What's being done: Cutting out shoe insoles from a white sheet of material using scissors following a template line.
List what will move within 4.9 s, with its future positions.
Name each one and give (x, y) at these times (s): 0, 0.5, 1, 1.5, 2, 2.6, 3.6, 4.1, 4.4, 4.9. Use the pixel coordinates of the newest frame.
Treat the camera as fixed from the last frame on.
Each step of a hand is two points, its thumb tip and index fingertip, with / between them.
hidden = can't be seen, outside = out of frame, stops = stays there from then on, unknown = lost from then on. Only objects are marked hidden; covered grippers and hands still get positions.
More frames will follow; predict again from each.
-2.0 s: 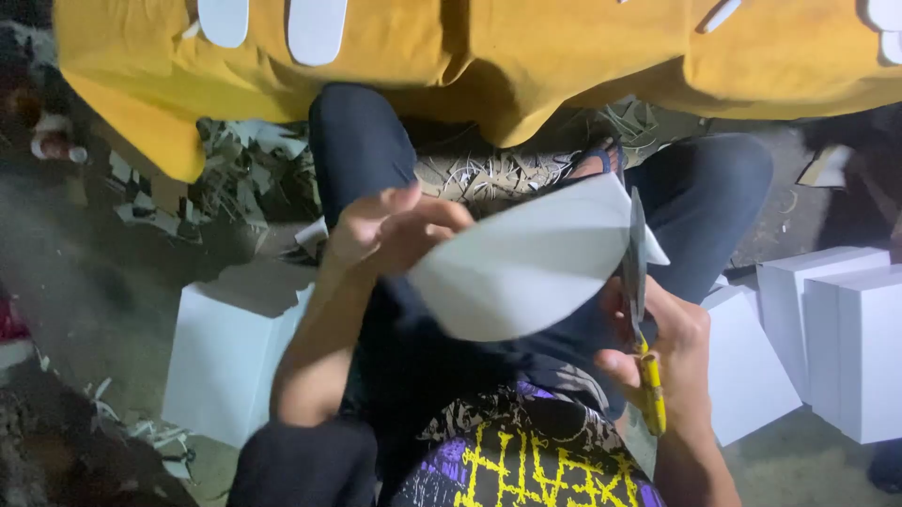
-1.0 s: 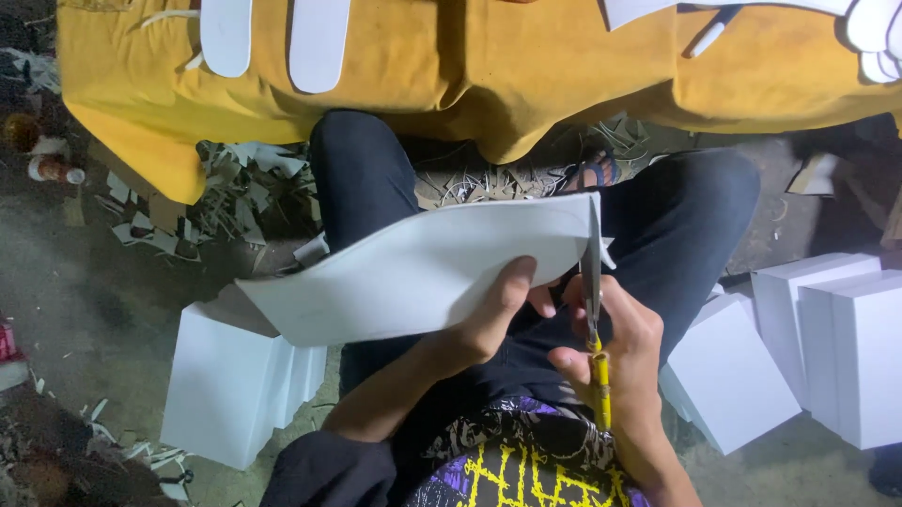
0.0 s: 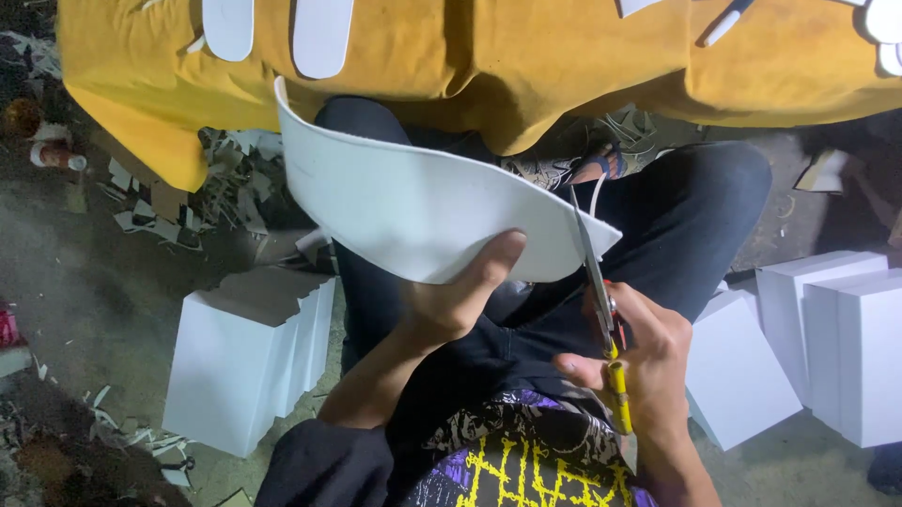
white insole sheet: (423, 208) (392, 201) (409, 157) (480, 187) (406, 141) (446, 141) (471, 157) (449, 156) (448, 150) (455, 132)
yellow-handled scissors: (606, 317) (615, 314) (618, 315) (619, 316) (615, 312) (620, 298) (618, 307) (608, 313) stops
left hand: (514, 249)/(514, 239) (525, 272)/(532, 252) (530, 255)/(540, 254) (496, 217)/(507, 227) (505, 227)/(484, 185) (532, 240)/(506, 182) (522, 230)/(519, 240) (498, 215)/(501, 228) (498, 213)/(495, 207) (511, 200)/(506, 236)
right hand: (554, 358)/(587, 319) (565, 362)/(596, 311) (563, 362)/(592, 292) (561, 348)/(618, 334) (553, 347)/(600, 301) (564, 346)/(603, 284) (557, 344)/(615, 300) (569, 382)/(593, 292) (557, 368)/(595, 296) (554, 346)/(599, 298)

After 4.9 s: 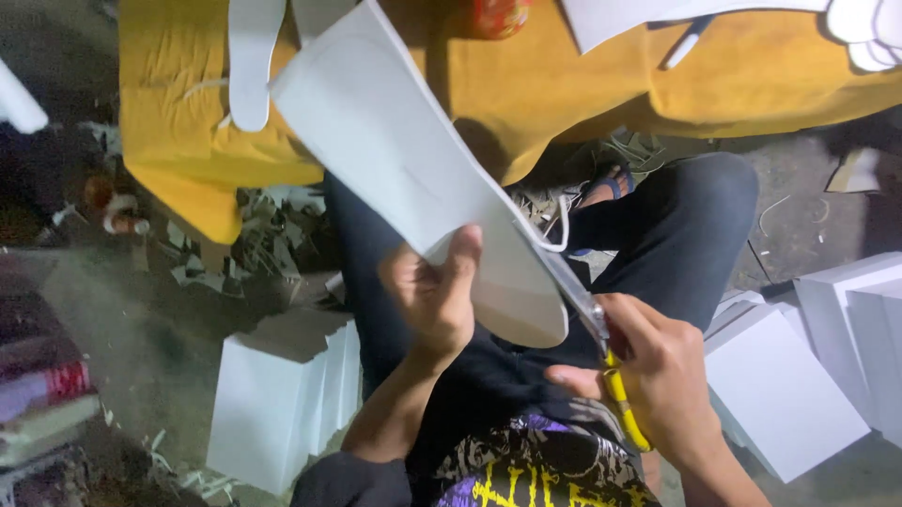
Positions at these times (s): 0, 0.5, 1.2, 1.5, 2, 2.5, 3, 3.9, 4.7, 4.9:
white insole sheet: (420, 183) (479, 159) (449, 197) (389, 239) (410, 235) (447, 236) (440, 221) (459, 241) (376, 333) (373, 389)
yellow-handled scissors: (598, 335) (619, 318) (616, 344) (595, 365) (597, 361) (602, 350) (596, 349) (597, 333) (556, 333) (554, 328)
left hand: (473, 236)/(477, 268) (520, 221)/(513, 254) (496, 262)/(497, 287) (441, 302)/(450, 304) (452, 298)/(459, 293) (477, 303)/(498, 283) (448, 294)/(463, 308) (470, 263)/(482, 287) (393, 349)/(351, 280) (382, 393)/(317, 312)
right hand: (544, 371)/(588, 321) (573, 351)/(607, 303) (575, 394)/(592, 331) (546, 415)/(570, 350) (541, 391)/(574, 349) (549, 392)/(581, 324) (546, 393)/(591, 350) (550, 381)/(592, 335) (517, 305)/(528, 305) (513, 304)/(517, 302)

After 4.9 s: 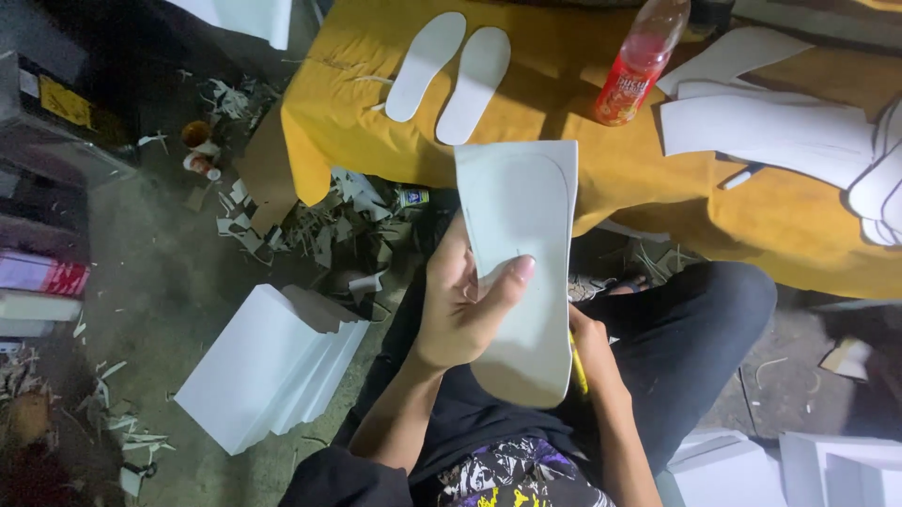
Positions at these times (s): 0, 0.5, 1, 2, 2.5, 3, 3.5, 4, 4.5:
white insole sheet: (521, 262) (483, 315) (459, 336) (482, 315) (527, 252) (539, 218) (538, 223) (544, 233) (552, 241)
yellow-handled scissors: (578, 363) (580, 315) (583, 316) (609, 368) (593, 377) (593, 346) (592, 353) (591, 351) (596, 342)
left hand: (525, 268)/(511, 193) (521, 326)/(462, 229) (486, 347)/(433, 240) (509, 320)/(465, 238) (545, 267)/(515, 194) (554, 231)/(514, 169) (556, 227)/(534, 187) (544, 217)/(548, 240) (554, 234)/(560, 252)
right hand: (548, 330)/(552, 331) (555, 312)/(557, 320) (558, 309)/(564, 326) (587, 367)/(569, 355) (574, 417)/(563, 382) (557, 347)/(558, 323) (552, 344)/(573, 341) (552, 346)/(572, 347) (558, 348)/(579, 356)

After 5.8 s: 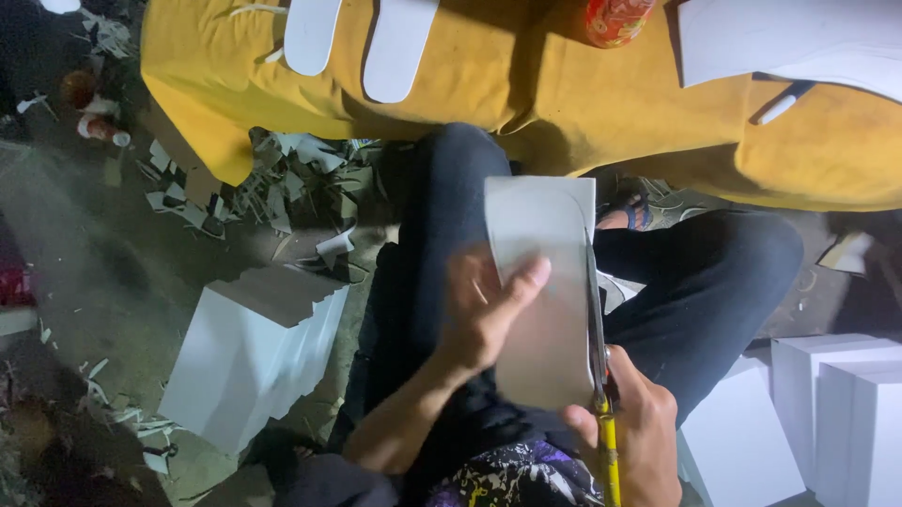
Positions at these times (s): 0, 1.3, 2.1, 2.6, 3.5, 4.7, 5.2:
white insole sheet: (544, 282) (550, 308) (565, 320) (568, 340) (519, 291) (466, 291) (428, 278)
yellow-handled scissors: (602, 377) (612, 376) (629, 385) (641, 390) (610, 369) (614, 375) (618, 375)
left hand: (543, 267)/(548, 288) (578, 308)/(569, 312) (583, 323)/(588, 321) (596, 351)/(598, 348) (599, 289)/(630, 295) (557, 306)/(575, 288) (567, 305)/(589, 296)
right hand: (554, 402)/(581, 384) (564, 421)/(592, 366) (579, 429)/(609, 377) (591, 439)/(620, 367) (561, 393)/(580, 339) (564, 405)/(586, 351) (571, 410)/(587, 351)

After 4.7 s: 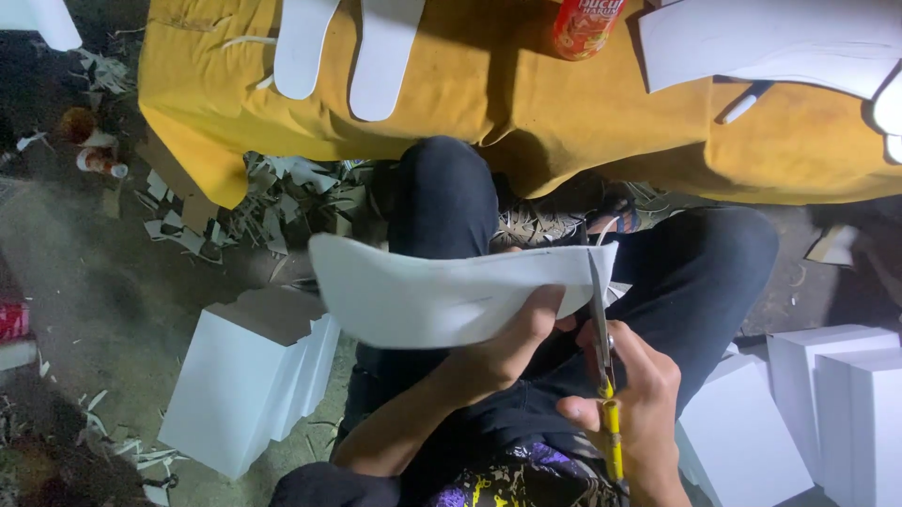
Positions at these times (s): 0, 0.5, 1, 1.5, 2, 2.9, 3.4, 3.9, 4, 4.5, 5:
white insole sheet: (458, 293) (420, 280) (405, 254) (440, 232) (450, 195) (452, 170) (485, 171) (507, 198) (509, 176) (487, 182) (508, 194)
yellow-handled scissors: (605, 366) (609, 367) (609, 368) (614, 372) (621, 372) (618, 368) (615, 368) (614, 367) (615, 371) (602, 386) (605, 385)
left hand: (546, 303)/(561, 283) (554, 299)/(573, 288) (549, 311)/(551, 283) (542, 308)/(552, 283) (557, 315)/(548, 272) (534, 268)/(524, 266) (557, 291)/(551, 264) (499, 239)/(511, 201) (506, 234)/(512, 221) (497, 255)/(488, 261) (524, 267)/(518, 241)
right hand: (557, 397)/(578, 347) (564, 401)/(579, 346) (567, 414)/(584, 343) (570, 416)/(592, 358) (570, 405)/(613, 362) (560, 390)/(603, 345) (568, 409)/(604, 347) (558, 395)/(598, 355) (557, 395)/(599, 356) (549, 416)/(579, 357) (550, 411)/(579, 357)

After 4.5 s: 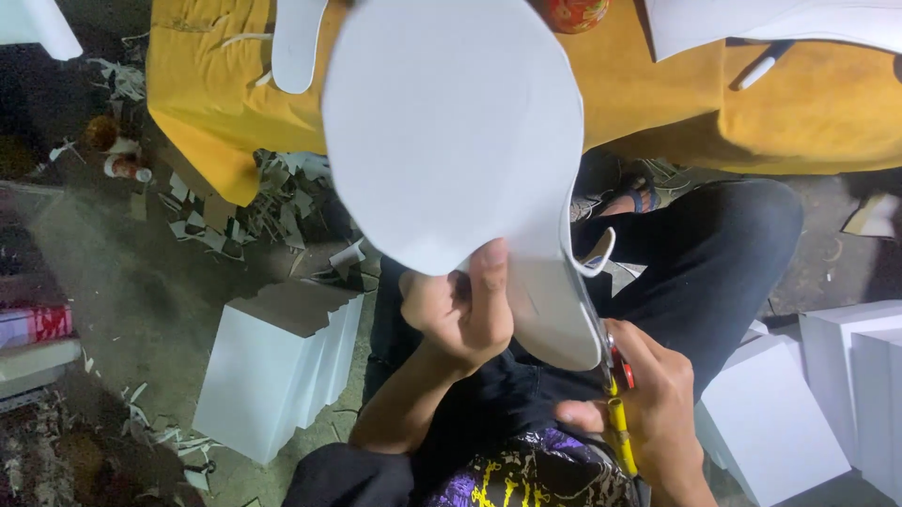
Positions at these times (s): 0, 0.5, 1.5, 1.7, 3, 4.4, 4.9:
white insole sheet: (479, 169) (502, 180) (513, 198) (513, 198) (539, 197) (556, 199) (614, 99)
yellow-handled scissors: (613, 373) (616, 372) (605, 442) (606, 443) (617, 392) (621, 343) (639, 275)
left hand: (491, 243)/(484, 250) (521, 255)/(515, 228) (554, 276)/(539, 251) (549, 278)/(519, 238) (564, 278)/(537, 230) (576, 271)/(551, 243) (600, 185)/(594, 94)
right hand: (557, 405)/(589, 344) (557, 400)/(589, 344) (556, 428)/(570, 354) (557, 425)/(575, 365) (569, 409)/(583, 343) (569, 363)/(583, 337) (636, 255)/(600, 257)

